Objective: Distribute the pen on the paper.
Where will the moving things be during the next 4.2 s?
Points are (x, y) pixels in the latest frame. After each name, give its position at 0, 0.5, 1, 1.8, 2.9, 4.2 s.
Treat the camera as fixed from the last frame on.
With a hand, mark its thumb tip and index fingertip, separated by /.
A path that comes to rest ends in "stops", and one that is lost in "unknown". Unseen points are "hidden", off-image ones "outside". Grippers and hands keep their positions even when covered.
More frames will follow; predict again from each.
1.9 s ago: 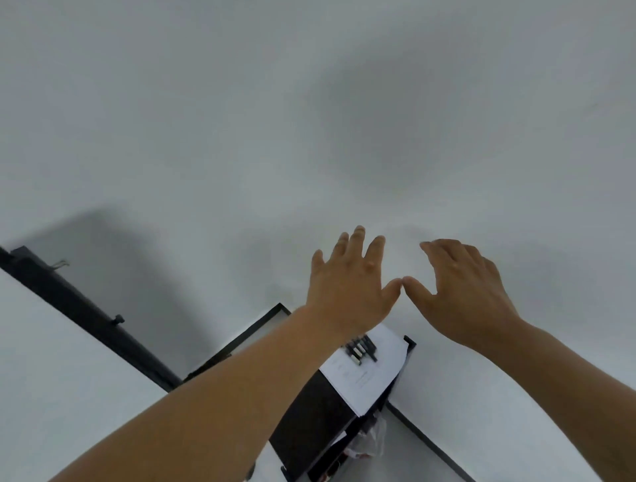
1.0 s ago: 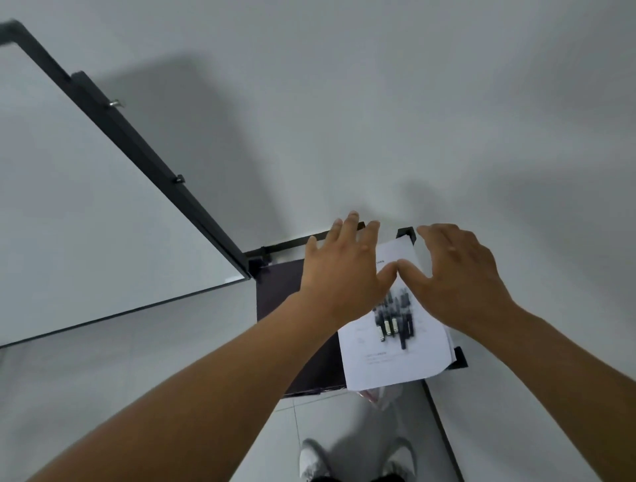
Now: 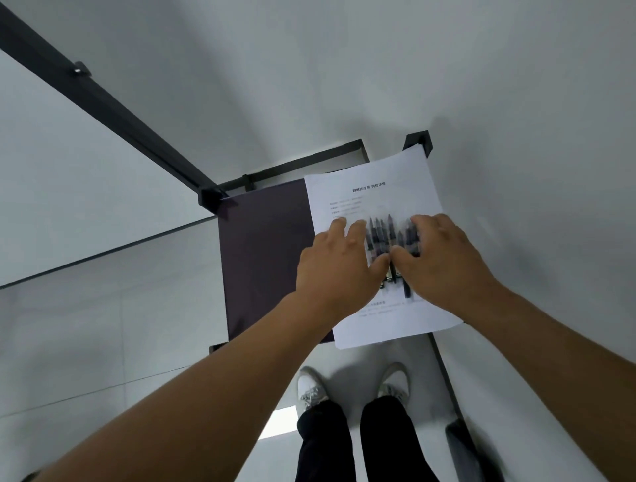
bunch of black pens: (394, 250) (389, 241) (379, 240) (389, 225) (232, 132) hidden
left hand: (386, 253)/(358, 221) (359, 248)/(360, 237) (359, 255)/(361, 233) (347, 261)/(347, 231) (160, 234)/(157, 180) unknown
right hand: (394, 246)/(411, 230) (375, 251)/(415, 225) (367, 254)/(414, 207) (392, 247)/(404, 229) (266, 168)/(265, 153) unknown

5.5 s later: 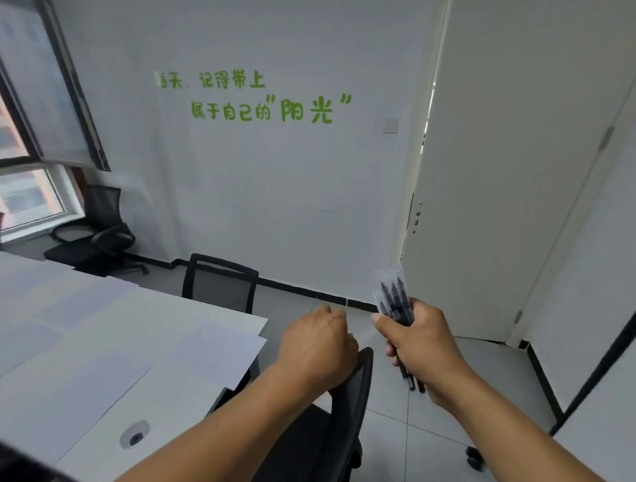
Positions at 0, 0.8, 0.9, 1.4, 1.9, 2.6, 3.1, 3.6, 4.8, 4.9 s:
bunch of black pens: (399, 310) (318, 277) (310, 279) (276, 276) (264, 262) (250, 284) (242, 316) (236, 322) (224, 333) (224, 333)
black pen with clear cap: hidden hidden hidden hidden hidden hidden (237, 339) (233, 346) (217, 379) (217, 380)
left hand: (351, 328)/(340, 324) (295, 304)/(285, 312) (289, 311)/(279, 319) (252, 307)/(245, 313) (243, 290)/(238, 297) (233, 296)/(234, 308) (222, 325)/(233, 329) (218, 329)/(228, 331) (203, 359)/(201, 370) (204, 359)/(202, 372)
right hand: (375, 313)/(382, 320) (308, 287)/(312, 290) (301, 290)/(304, 291) (266, 289)/(269, 288) (256, 271)/(257, 270) (244, 291)/(245, 294) (230, 325)/(233, 325) (223, 333)/(225, 330) (215, 341)/(222, 341) (215, 341)/(221, 342)

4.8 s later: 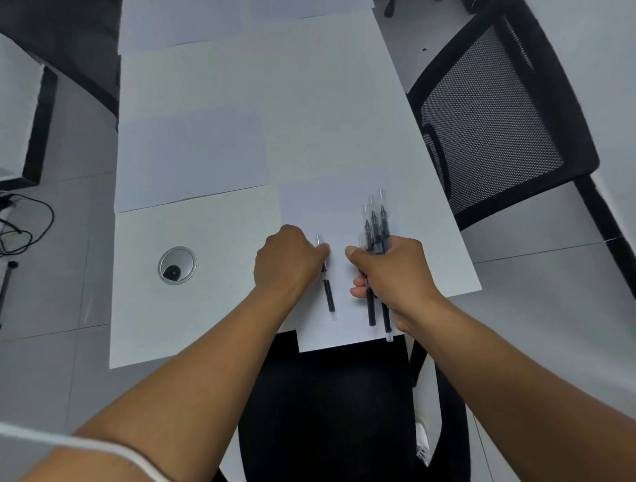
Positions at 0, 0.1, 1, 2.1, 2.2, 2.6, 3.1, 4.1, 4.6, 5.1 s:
bunch of black pens: (378, 248) (377, 249) (377, 247) (469, 342) outside hidden hidden hidden hidden hidden
left hand: (319, 247)/(304, 262) (321, 248)/(304, 264) (317, 252)/(297, 271) (235, 317)/(144, 444) (197, 470)/outside unknown
right hand: (349, 249)/(359, 259) (349, 249)/(359, 258) (345, 247)/(354, 254) (352, 350)/(361, 322) outside/(387, 444) unknown

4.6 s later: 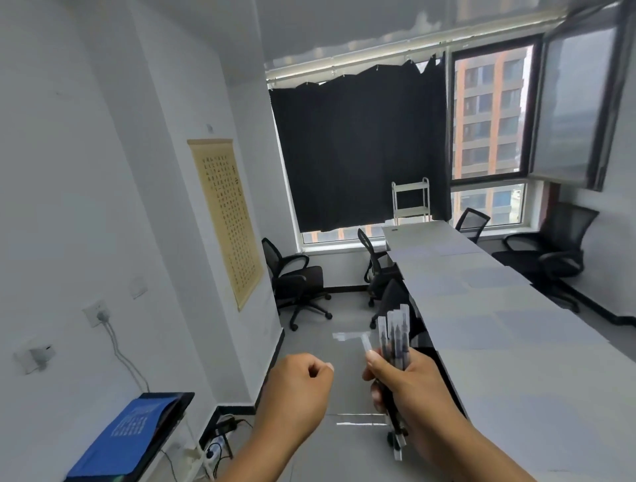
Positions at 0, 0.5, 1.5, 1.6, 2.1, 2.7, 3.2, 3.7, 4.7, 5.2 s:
bunch of black pens: (395, 358) (393, 291) (532, 315) (538, 325) (532, 370) (534, 406) (547, 425) (549, 429) (541, 399) (514, 324)
black pen with clear cap: hidden hidden hidden hidden (523, 371) (517, 400) (510, 410) (512, 419) stops
left hand: (325, 361)/(319, 387) (352, 294)/(344, 308) (499, 295)/(490, 304) (511, 303)/(503, 313) (525, 350)/(523, 351) (533, 384)/(526, 388) (531, 402)/(517, 395) (532, 409)/(517, 404) (527, 367)/(511, 363) (499, 303)/(482, 303)
right hand: (369, 353)/(370, 370) (377, 285)/(374, 295) (520, 303)/(516, 311) (526, 313)/(524, 320) (527, 356)/(523, 367) (531, 391)/(524, 397) (544, 411)/(536, 415) (546, 414)/(537, 419) (526, 392)/(528, 388) (506, 315)/(502, 318)

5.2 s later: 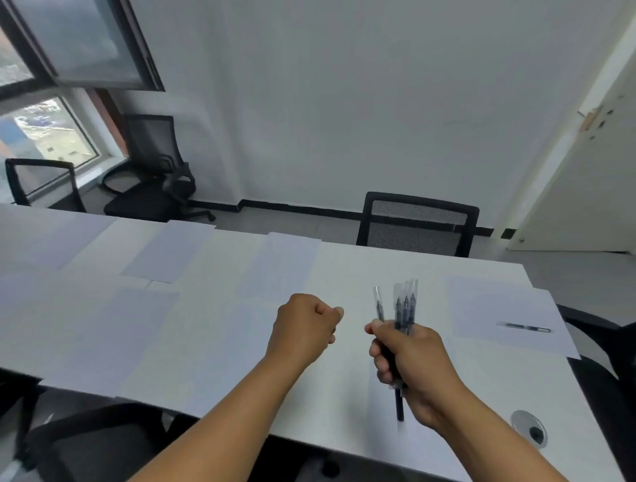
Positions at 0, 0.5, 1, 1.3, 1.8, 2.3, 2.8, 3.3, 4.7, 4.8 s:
bunch of black pens: (400, 330) (339, 329) (152, 363) (33, 383) (130, 338) (194, 308) (245, 344) (258, 347) stops
black pen with clear cap: hidden hidden hidden hidden (86, 335) (172, 307) (211, 329) (222, 348) (224, 359) (223, 359)
left hand: (334, 310)/(317, 334) (229, 341)/(218, 381) outside outside (81, 293)/(90, 313) (175, 279)/(177, 291) (217, 304)/(210, 318) (232, 327)/(223, 336) (235, 337)/(223, 347) (234, 337)/(222, 347)
right hand: (374, 324)/(368, 332) (307, 336)/(300, 338) (107, 360)/(104, 377) outside (94, 334)/(94, 350) (171, 303)/(167, 312) (229, 333)/(227, 339) (242, 337)/(241, 348) (242, 335)/(241, 343) (241, 334)/(241, 343)

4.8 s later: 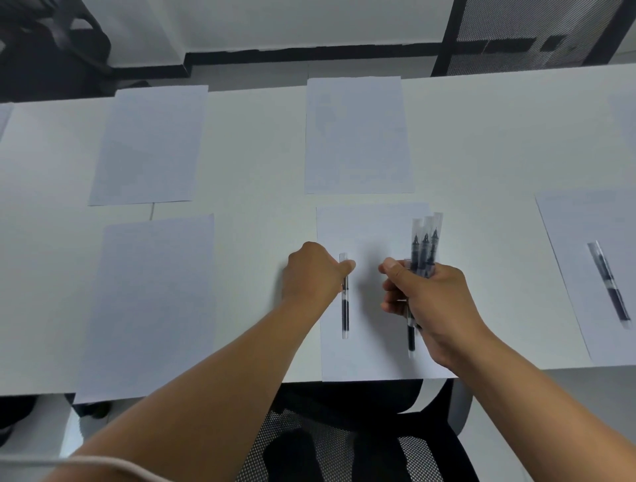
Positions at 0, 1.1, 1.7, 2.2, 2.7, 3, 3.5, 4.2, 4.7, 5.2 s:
bunch of black pens: (422, 268) (414, 270) (424, 245) (369, 211) hidden hidden outside outside (76, 233) (152, 259)
black pen with clear cap: hidden hidden hidden hidden hidden hidden hidden outside (39, 269) (96, 294)
left hand: (347, 262)/(333, 280) (346, 259)/(329, 278) (341, 224)/(330, 254) (202, 213)/(199, 289) unknown
right hand: (386, 262)/(383, 273) (379, 263)/(375, 273) (386, 241)/(387, 260) (328, 241)/(305, 248) unknown

